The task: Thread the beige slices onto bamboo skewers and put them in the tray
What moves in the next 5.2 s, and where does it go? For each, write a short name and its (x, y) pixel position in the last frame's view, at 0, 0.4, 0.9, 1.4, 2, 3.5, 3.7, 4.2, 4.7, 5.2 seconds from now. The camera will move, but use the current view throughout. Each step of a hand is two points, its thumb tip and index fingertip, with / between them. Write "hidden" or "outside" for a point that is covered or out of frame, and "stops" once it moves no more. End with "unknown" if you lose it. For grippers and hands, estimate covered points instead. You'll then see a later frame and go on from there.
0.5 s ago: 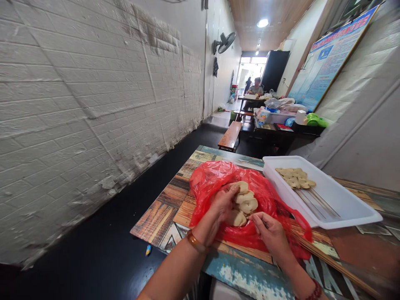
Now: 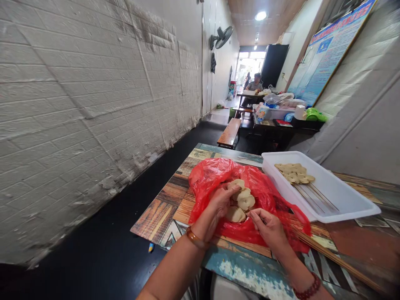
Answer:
bamboo skewer with beige slices: (246, 202) (243, 205) (259, 195) (261, 195) (262, 195) (265, 194) (265, 195) (248, 207) stops
beige slice: hidden hidden hidden hidden hidden (244, 200) (235, 188) (230, 182) stops
left hand: (241, 186)/(241, 186) (239, 189)/(237, 188) (236, 182)/(237, 187) (240, 196)/(244, 196) (234, 193)/(238, 194) (245, 201)/(239, 200) (236, 186)/(231, 184) (229, 180)/(222, 179) stops
right hand: (251, 213)/(249, 220) (250, 217)/(246, 222) (265, 206)/(260, 209) (268, 207)/(262, 208) (268, 207)/(263, 209) (270, 205)/(266, 208) (269, 207)/(264, 208) (256, 218)/(253, 225) stops

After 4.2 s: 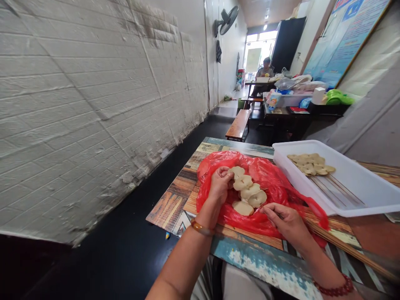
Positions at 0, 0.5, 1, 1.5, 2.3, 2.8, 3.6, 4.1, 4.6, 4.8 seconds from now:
left hand: (235, 172)/(228, 171) (232, 170)/(227, 169) (233, 172)/(230, 170) (234, 173)/(231, 172) (239, 174)/(235, 174) (236, 173)/(236, 174) (236, 175)/(236, 174) (239, 176)/(236, 175) (240, 178)/(237, 175) (241, 179)/(237, 176)

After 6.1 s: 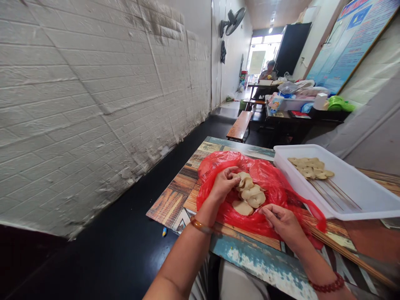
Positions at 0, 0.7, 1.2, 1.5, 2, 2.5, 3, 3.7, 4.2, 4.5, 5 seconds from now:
bamboo skewer with beige slices: (255, 198) (255, 198) (255, 198) (255, 197) (255, 196) (254, 193) (256, 189) (258, 191) (256, 191) (256, 191) (252, 194)
beige slice: (243, 178) (243, 177) (243, 177) (243, 177) (243, 176) (243, 174) (244, 168) (246, 167) (244, 169) (244, 168) (240, 173)
left hand: (243, 179)/(239, 170) (239, 177)/(238, 167) (242, 177)/(236, 168) (243, 176)/(238, 171) (245, 179)/(245, 177) (241, 173)/(243, 173) (256, 186)/(257, 185) (263, 192)/(261, 186) (255, 183)/(257, 184) (253, 180)/(253, 181) (246, 177)/(247, 178)
right hand: (263, 210)/(261, 218) (262, 209)/(262, 219) (262, 208)/(259, 215) (263, 208)/(259, 214) (264, 206)/(259, 213) (262, 207)/(259, 212) (262, 203)/(258, 207) (263, 202)/(258, 205) (262, 203)/(258, 208) (261, 204)/(258, 208) (259, 205)/(256, 212)

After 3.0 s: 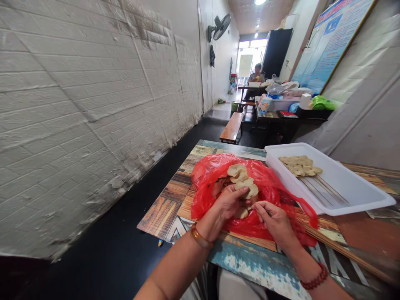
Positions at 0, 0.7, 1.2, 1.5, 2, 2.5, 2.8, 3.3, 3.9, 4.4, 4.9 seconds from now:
bamboo skewer with beige slices: (250, 192) (252, 194) (250, 194) (250, 194) (247, 197) (247, 197) (247, 197) (246, 198) (245, 199) (248, 193) (242, 188)
beige slice: (237, 171) (239, 170) (237, 172) (237, 171) (233, 176) (234, 176) (234, 177) (231, 177) (232, 178) (237, 173) (231, 170)
left hand: (249, 189)/(250, 187) (256, 194)/(254, 189) (248, 186)/(250, 186) (246, 184)/(247, 183) (239, 180)/(240, 181) (241, 182)/(241, 182) (230, 174)/(233, 176) (234, 177)/(232, 175) (229, 174)/(230, 173) (246, 186)/(245, 183) (244, 184)/(241, 178)

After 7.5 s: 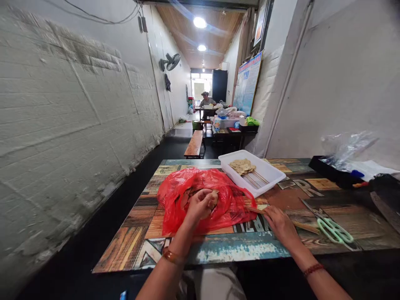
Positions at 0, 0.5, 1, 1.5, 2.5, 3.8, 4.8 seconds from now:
bamboo skewer: hidden (255, 219) (259, 224) (256, 225) (213, 217) (230, 237) (235, 249)
left hand: (213, 195)/(212, 194) (238, 216)/(236, 213) (243, 225)/(242, 228) (245, 231)/(243, 237) (182, 239)/(180, 249) (203, 218)/(203, 213) (199, 216)/(199, 212)
right hand: (267, 215)/(263, 212) (260, 223)/(258, 219) (260, 227)/(264, 227) (261, 227)/(265, 232) (274, 216)/(274, 212) (218, 213)/(214, 216) (218, 217)/(216, 220)

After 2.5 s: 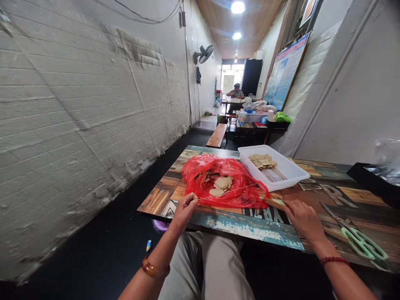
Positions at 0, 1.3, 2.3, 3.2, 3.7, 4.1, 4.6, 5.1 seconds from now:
bamboo skewer: (225, 192) (238, 215) (240, 224) (237, 224) (238, 227) (236, 227) (237, 226) (242, 208)
left hand: (198, 200)/(196, 206) (216, 194)/(217, 190) (213, 191)/(214, 188) (215, 193)/(215, 187) (215, 192)/(215, 186) (217, 194)/(217, 189) (214, 192)/(216, 189) (212, 188)/(214, 187)
right hand: (285, 208)/(287, 205) (230, 191)/(226, 194) (229, 195)/(228, 197) (230, 196)/(227, 196) (229, 197)/(224, 194) (227, 195)/(224, 192) (224, 193)/(224, 196) (230, 186)/(229, 189)

